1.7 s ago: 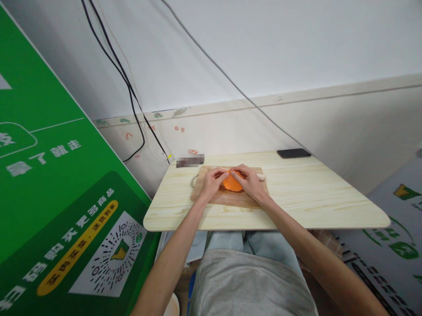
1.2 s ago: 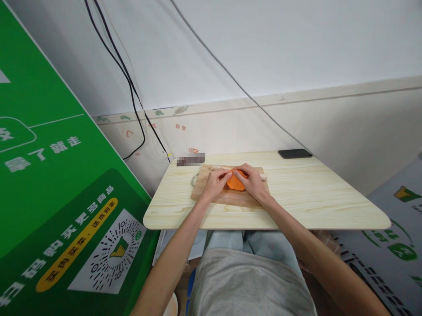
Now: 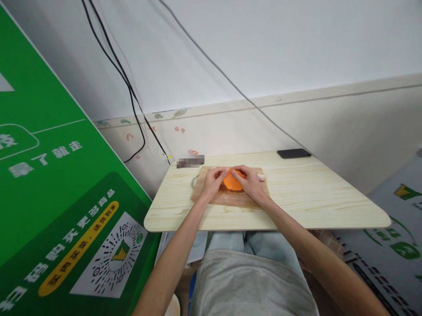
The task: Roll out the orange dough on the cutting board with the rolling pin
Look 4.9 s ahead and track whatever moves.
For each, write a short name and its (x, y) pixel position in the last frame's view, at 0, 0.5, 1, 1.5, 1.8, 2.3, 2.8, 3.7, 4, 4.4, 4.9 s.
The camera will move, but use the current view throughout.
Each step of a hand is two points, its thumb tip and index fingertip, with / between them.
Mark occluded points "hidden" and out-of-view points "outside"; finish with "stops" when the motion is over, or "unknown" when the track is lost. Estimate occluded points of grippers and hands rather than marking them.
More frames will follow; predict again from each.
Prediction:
right hand: (231, 170)/(229, 171) (231, 170)/(229, 171) (234, 167)/(232, 167) (232, 169)/(229, 169) (232, 171)/(229, 172) (232, 170)/(230, 171) (235, 168)/(232, 168) (237, 166)/(236, 168) (238, 167)/(235, 164) (235, 168)/(233, 167) (234, 169)/(232, 168)

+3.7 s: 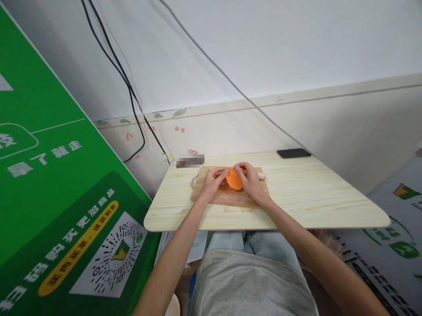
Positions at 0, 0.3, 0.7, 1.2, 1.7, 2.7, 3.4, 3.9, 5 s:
right hand: (237, 166)/(236, 167) (237, 166)/(235, 164) (234, 168)/(233, 167) (234, 169)/(232, 167) (231, 170)/(229, 169) (229, 172)/(226, 170) (231, 171)/(229, 170) (232, 171)/(229, 169) (233, 169)/(230, 166)

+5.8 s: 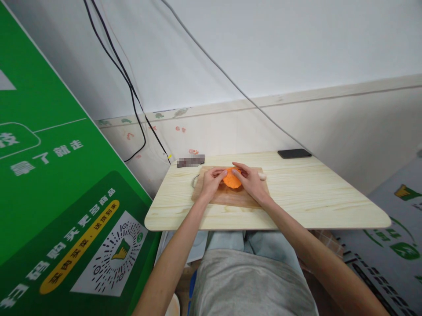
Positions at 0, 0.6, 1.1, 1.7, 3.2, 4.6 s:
wooden rolling pin: (243, 174) (229, 172) (232, 172) (231, 179) (232, 186) (232, 180)
left hand: (229, 171)/(226, 170) (213, 170)/(215, 168) (220, 172)/(215, 162) (219, 169)/(221, 165) (221, 179)/(221, 172) (220, 172)/(219, 166)
right hand: (233, 170)/(230, 164) (238, 179)/(236, 177) (246, 175)/(241, 169) (244, 180)/(238, 175) (244, 180)/(243, 173) (242, 172)/(241, 166)

